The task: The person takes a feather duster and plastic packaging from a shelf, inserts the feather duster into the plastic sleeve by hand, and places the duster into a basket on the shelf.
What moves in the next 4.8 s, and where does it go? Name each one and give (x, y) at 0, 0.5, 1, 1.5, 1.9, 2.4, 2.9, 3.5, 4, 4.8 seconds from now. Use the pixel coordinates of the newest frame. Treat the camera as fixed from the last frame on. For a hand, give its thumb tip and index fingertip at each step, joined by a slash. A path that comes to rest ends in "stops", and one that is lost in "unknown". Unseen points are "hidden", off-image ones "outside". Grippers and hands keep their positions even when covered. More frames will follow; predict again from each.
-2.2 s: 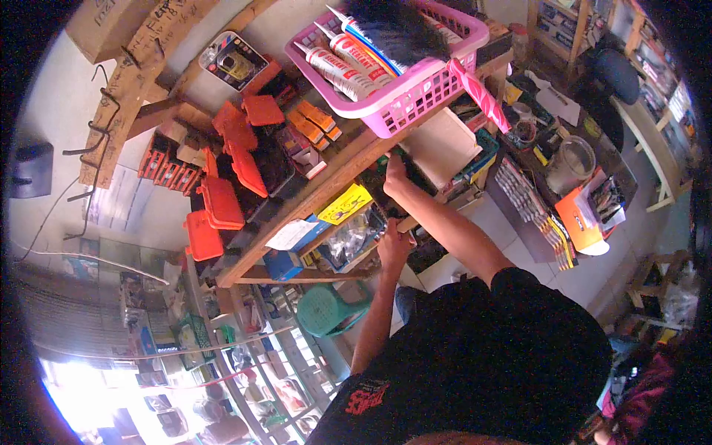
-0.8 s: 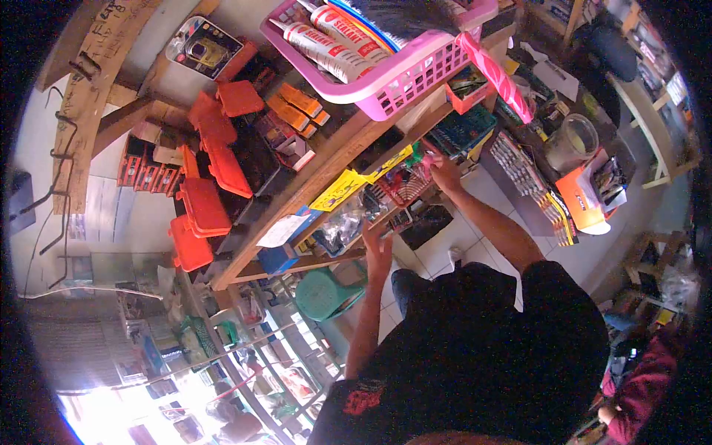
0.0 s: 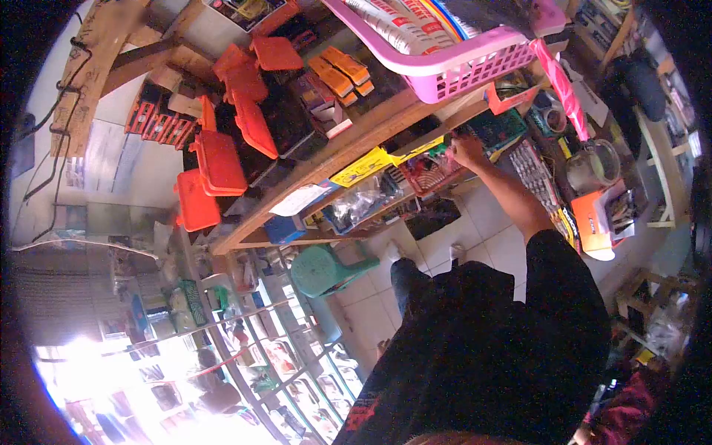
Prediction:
clear plastic bag with pink and green taps: (441, 156) (438, 156) (447, 211) (443, 261) (456, 271) (464, 282) (466, 277) (466, 276) (466, 272) (476, 289)
left hand: (390, 336)/(385, 334) (382, 305)/(381, 302) (427, 266)/(406, 240) (448, 263)/(448, 252) (460, 285)/(460, 268) (469, 305)/(472, 277) (468, 301)/(470, 280) (471, 300)/(471, 279) (470, 299)/(468, 273) (463, 295)/(464, 279)
right hand: (450, 146)/(455, 145) (444, 143)/(447, 143) (458, 197)/(459, 193) (469, 238)/(461, 232) (464, 257)/(463, 253) (478, 263)/(463, 253) (460, 244)/(453, 237) (474, 262)/(473, 255) (474, 235)/(467, 211) (472, 289)/(472, 287)

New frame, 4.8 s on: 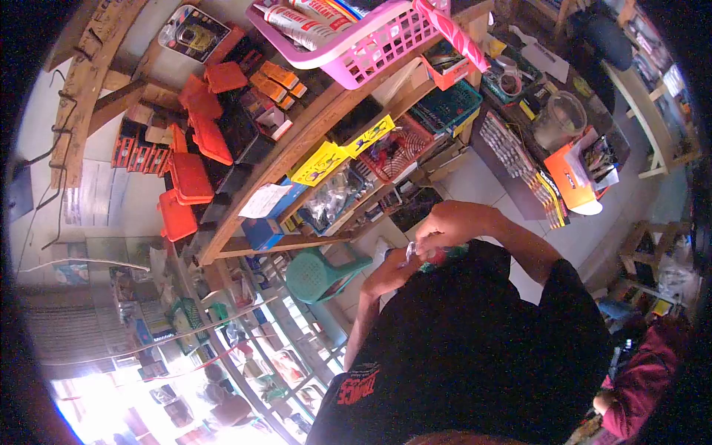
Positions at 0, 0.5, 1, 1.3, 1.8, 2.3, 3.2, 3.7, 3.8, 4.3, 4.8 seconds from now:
clear plastic bag with pink and green taps: (436, 255) (449, 261) (451, 268) (448, 267) (385, 239) (393, 247) (401, 251) (400, 237) (398, 235) (401, 242) (393, 240)
left hand: (426, 264)/(428, 250) (439, 268)/(443, 262) (434, 267)/(439, 254) (427, 263)/(431, 247) (369, 231)/(385, 222) (365, 237)/(373, 215) (361, 237)/(355, 216) (367, 237)/(378, 211) (360, 230)/(380, 210) (366, 238)/(380, 211) (356, 228)/(380, 213)
right hand: (424, 252)/(427, 252) (415, 264)/(416, 253) (394, 272)/(394, 258) (391, 279)/(390, 265) (414, 229)/(384, 219) (409, 252)/(402, 242) (418, 259)/(401, 238) (416, 229)/(412, 241) (419, 225)/(410, 210) (416, 247)/(408, 239) (422, 242)/(411, 210)

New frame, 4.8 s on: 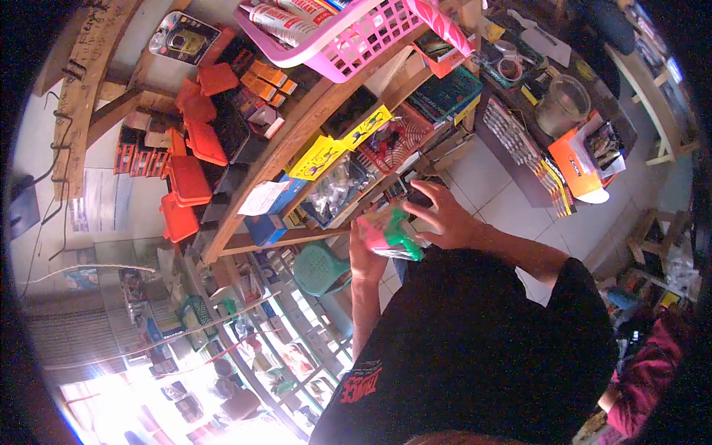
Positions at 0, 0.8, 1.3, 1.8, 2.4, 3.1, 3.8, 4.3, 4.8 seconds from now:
clear plastic bag with pink and green taps: (389, 234) (412, 231) (390, 228) (380, 231) (355, 249) (324, 269) (294, 252) (283, 234) (250, 264)
black feather duster with pink handle: (421, 10) (421, 10) (421, 10) outside (343, 246) (369, 245) (371, 273) (361, 252) (338, 255)
left hand: (352, 222)/(377, 206) (375, 226)/(400, 220) (367, 230)/(390, 215) (359, 239)/(378, 218) (322, 250)/(328, 230) (328, 263)/(328, 248) (290, 271)/(287, 250) (284, 248)/(282, 231) (248, 280)/(243, 258)
right hand: (419, 234)/(406, 202) (419, 218)/(427, 233) (446, 107)/(429, 120) (410, 48)/(386, 18) (429, 244)/(445, 250) (451, 257)/(441, 246) (450, 271)/(440, 260) (441, 268)/(433, 259) (412, 271)/(406, 260)

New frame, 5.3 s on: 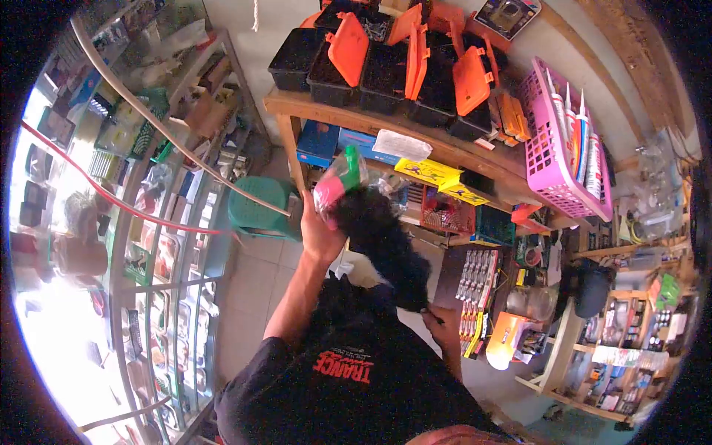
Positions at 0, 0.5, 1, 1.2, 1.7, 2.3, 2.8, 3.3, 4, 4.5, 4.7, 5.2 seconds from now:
clear plastic bag with pink and green taps: (338, 182) (357, 177) (365, 177) (365, 175) (360, 176) (358, 180) (366, 155) (364, 190) (362, 187) (362, 200) (362, 206) (358, 209)
black feather duster with pink handle: (385, 246) (391, 249) (404, 240) (402, 239) (427, 224) (398, 229) (386, 233) (407, 217) (422, 217) (397, 230) (415, 224) (416, 220)
left hand: (307, 189)/(339, 173) (326, 180)/(356, 167) (350, 182)/(366, 170) (351, 179)/(372, 167) (332, 173)/(365, 160) (317, 175)/(357, 165) (329, 185)/(358, 165) (331, 183)/(364, 172) (317, 178)/(366, 170) (338, 201)/(363, 185) (330, 205)/(361, 179) (313, 192)/(364, 192)
right hand: (422, 316)/(421, 305) (433, 312)/(433, 306) (440, 305)/(440, 306) (444, 299)/(445, 310) (444, 295)/(446, 305) (433, 291)/(436, 305) (428, 293)/(433, 303) (433, 288)/(434, 298) (445, 289)/(448, 305) (442, 297)/(448, 305) (446, 294)/(454, 303) (453, 288)/(458, 300)

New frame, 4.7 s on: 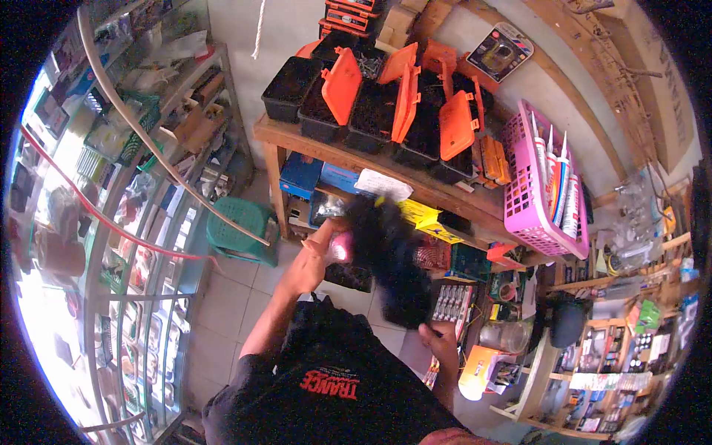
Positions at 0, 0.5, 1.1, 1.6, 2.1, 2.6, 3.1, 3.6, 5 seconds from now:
clear plastic bag with pink and green taps: (342, 245) (337, 247) (336, 223) (355, 220) (348, 211) (334, 207) (294, 218) (286, 235) (298, 234)
black feather duster with pink handle: (392, 261) (392, 258) (392, 258) (362, 276) (360, 271) (358, 269) (341, 274) (351, 270) (365, 255)
left hand: (311, 243)/(342, 217) (296, 229)/(344, 230) (337, 229)/(348, 239) (352, 236)/(357, 243) (353, 257)/(361, 251) (344, 246)/(358, 248) (345, 233)/(364, 235) (341, 223)/(369, 224) (329, 205)/(353, 222)
right hand: (419, 330)/(426, 339) (426, 324)/(431, 336) (426, 323)/(430, 337) (433, 324)/(443, 330) (430, 322)/(436, 325) (419, 316)/(428, 324) (407, 318)/(418, 327) (402, 328)/(403, 327) (394, 326)/(398, 337)

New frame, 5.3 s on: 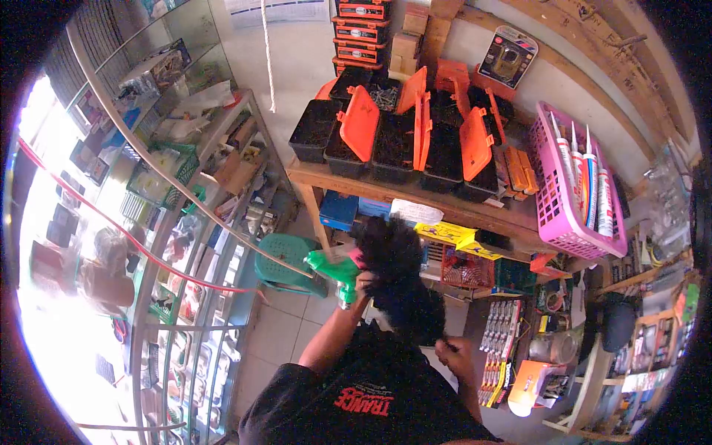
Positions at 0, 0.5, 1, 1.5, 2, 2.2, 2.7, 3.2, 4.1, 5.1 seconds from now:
clear plastic bag with pink and green taps: (337, 270) (333, 271) (351, 262) (355, 268) (359, 274) (361, 277) (357, 267) (347, 249) (404, 233) (396, 265)
black feather duster with pink handle: (400, 281) (395, 280) (412, 270) (377, 288) (384, 280) (398, 267) (407, 272) (396, 276) (402, 281) (595, 202)
left hand: (362, 241)/(384, 254) (361, 239)/(379, 251) (365, 235)/(381, 247) (366, 240)/(379, 251) (367, 240)/(378, 250) (368, 241)/(378, 250) (372, 240)/(381, 248) (374, 246)/(381, 254) (386, 259)/(396, 260) (392, 282)/(394, 267)
right hand: (439, 341)/(442, 354) (439, 339)/(442, 350) (439, 339)/(444, 350) (430, 344)/(436, 353) (441, 340)/(446, 349) (437, 337)/(442, 343) (446, 333)/(449, 344) (436, 337)/(439, 344) (455, 333)/(464, 346) (567, 296)/(570, 285)

